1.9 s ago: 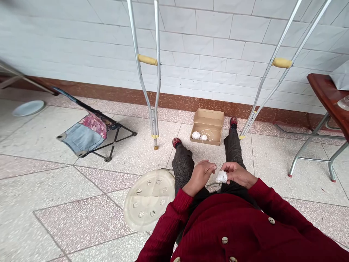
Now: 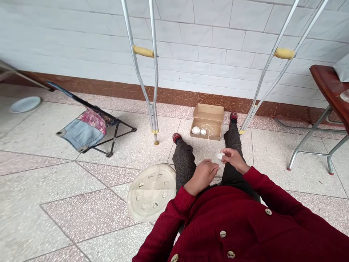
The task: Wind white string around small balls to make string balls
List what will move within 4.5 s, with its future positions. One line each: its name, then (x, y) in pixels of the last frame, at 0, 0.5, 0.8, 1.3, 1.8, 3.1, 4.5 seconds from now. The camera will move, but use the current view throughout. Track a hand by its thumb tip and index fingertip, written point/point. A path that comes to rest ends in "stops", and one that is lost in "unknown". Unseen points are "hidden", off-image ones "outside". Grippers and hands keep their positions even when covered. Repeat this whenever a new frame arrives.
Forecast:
white string ball: (221, 156) (224, 151) (220, 160) (224, 151) (219, 172) (218, 174) (226, 163)
left hand: (219, 168)/(217, 175) (222, 166)/(220, 175) (219, 166)/(218, 173) (221, 160)/(220, 169) (216, 160)/(215, 167) (216, 161)/(214, 169) (221, 164)/(220, 172)
right hand: (220, 158)/(221, 153) (226, 155)/(226, 151) (220, 163)/(222, 157) (228, 153)/(227, 148) (221, 174)/(220, 166) (222, 175)/(221, 168) (228, 165)/(225, 158)

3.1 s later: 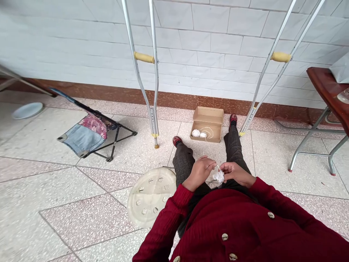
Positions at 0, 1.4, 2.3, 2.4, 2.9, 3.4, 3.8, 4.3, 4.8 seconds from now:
white string ball: (219, 177) (227, 166) (223, 150) (221, 159) (224, 157) (221, 166) (227, 154) (221, 169) (224, 150)
left hand: (216, 164)/(215, 171) (222, 166)/(221, 174) (223, 168)/(221, 177) (220, 164)/(219, 172) (219, 164)/(219, 173) (220, 159)/(220, 164) (222, 164)/(220, 173) (220, 159)/(219, 167) (224, 169)/(221, 178)
right hand: (223, 177)/(221, 170) (228, 167)/(226, 160) (225, 154)/(225, 148) (222, 162)/(221, 155) (226, 159)/(222, 150) (222, 169)/(221, 163) (227, 158)/(227, 152) (223, 174)/(222, 168) (225, 155)/(227, 151)

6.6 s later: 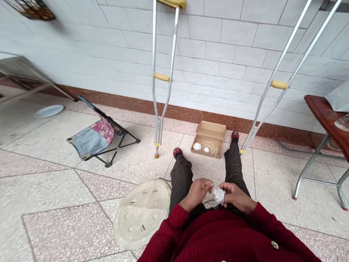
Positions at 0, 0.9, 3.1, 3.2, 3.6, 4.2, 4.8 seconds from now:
white string ball: (219, 195) (216, 199) (218, 192) (218, 190) (214, 192) (223, 176) (221, 181)
right hand: (222, 202)/(219, 195) (220, 203)/(217, 194) (217, 195)/(217, 188) (217, 192)/(217, 187) (213, 196)/(212, 189) (222, 178)/(222, 175) (221, 183)/(219, 179)

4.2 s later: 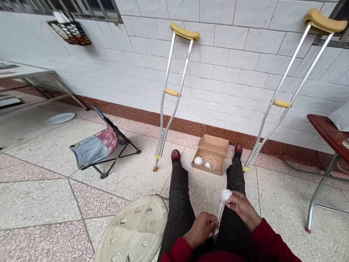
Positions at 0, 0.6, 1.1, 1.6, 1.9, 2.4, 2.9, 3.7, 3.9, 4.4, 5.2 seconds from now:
white string ball: (226, 196) (224, 202) (217, 224) (224, 209) (222, 217) (219, 218) (230, 190) (224, 201) (218, 219) (226, 190) (224, 189)
left hand: (218, 220)/(214, 233) (215, 204)/(214, 217) (215, 207)/(212, 219) (220, 215)/(215, 227) (217, 206)/(215, 219) (216, 210)/(214, 221) (225, 226)/(220, 241) (221, 218)/(216, 229) (214, 201)/(212, 212) (219, 225)/(214, 237) (222, 223)/(217, 236)
right hand: (226, 198)/(226, 195) (225, 204)/(223, 199) (219, 232)/(216, 221) (223, 210)/(226, 204) (224, 222)/(220, 210) (221, 221)/(220, 211) (229, 194)/(231, 189) (224, 205)/(223, 194) (220, 223)/(216, 212) (226, 192)/(228, 189) (223, 194)/(226, 188)

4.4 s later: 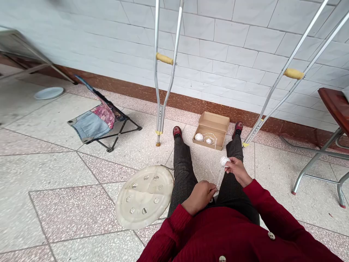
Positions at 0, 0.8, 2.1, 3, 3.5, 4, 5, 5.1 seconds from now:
white string ball: (225, 162) (222, 161) (235, 169) (234, 153) (225, 164) (227, 164) (219, 191) (225, 180)
left hand: (217, 189)/(213, 197) (220, 188)/(215, 197) (218, 180)/(214, 190) (207, 161)/(208, 153) (219, 168)/(222, 174) (224, 183)/(221, 191) (218, 177)/(216, 184) (219, 177)/(217, 185)
right hand: (224, 163)/(226, 161) (221, 165)/(224, 160) (237, 168)/(234, 164) (235, 153)/(233, 150) (228, 168)/(226, 161) (227, 170)/(227, 161) (223, 197)/(220, 187) (227, 188)/(225, 176)

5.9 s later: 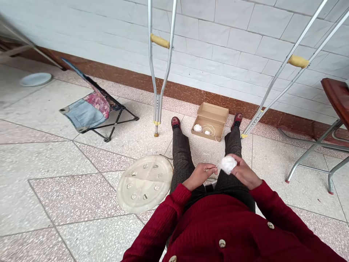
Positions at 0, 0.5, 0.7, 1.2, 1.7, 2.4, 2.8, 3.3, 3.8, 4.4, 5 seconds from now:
white string ball: (228, 164) (219, 177) (223, 173) (222, 170) (229, 148) (230, 147) (220, 175) (224, 151) (218, 161) (224, 154) (221, 174)
left hand: (217, 168)/(217, 175) (214, 168)/(211, 176) (214, 166)/(213, 176) (215, 174)/(212, 183) (221, 178)/(218, 188) (221, 178)/(217, 189) (214, 164)/(212, 172) (214, 168)/(213, 178) (218, 167)/(219, 172) (220, 175)/(216, 184) (213, 164)/(212, 173)
right hand: (229, 170)/(226, 160) (222, 182)/(220, 173) (225, 181)/(222, 170) (224, 175)/(224, 167) (229, 153)/(231, 148) (229, 152)/(232, 147) (221, 182)/(220, 171) (226, 155)/(224, 149) (217, 166)/(220, 160) (223, 157)/(224, 153) (223, 178)/(219, 170)

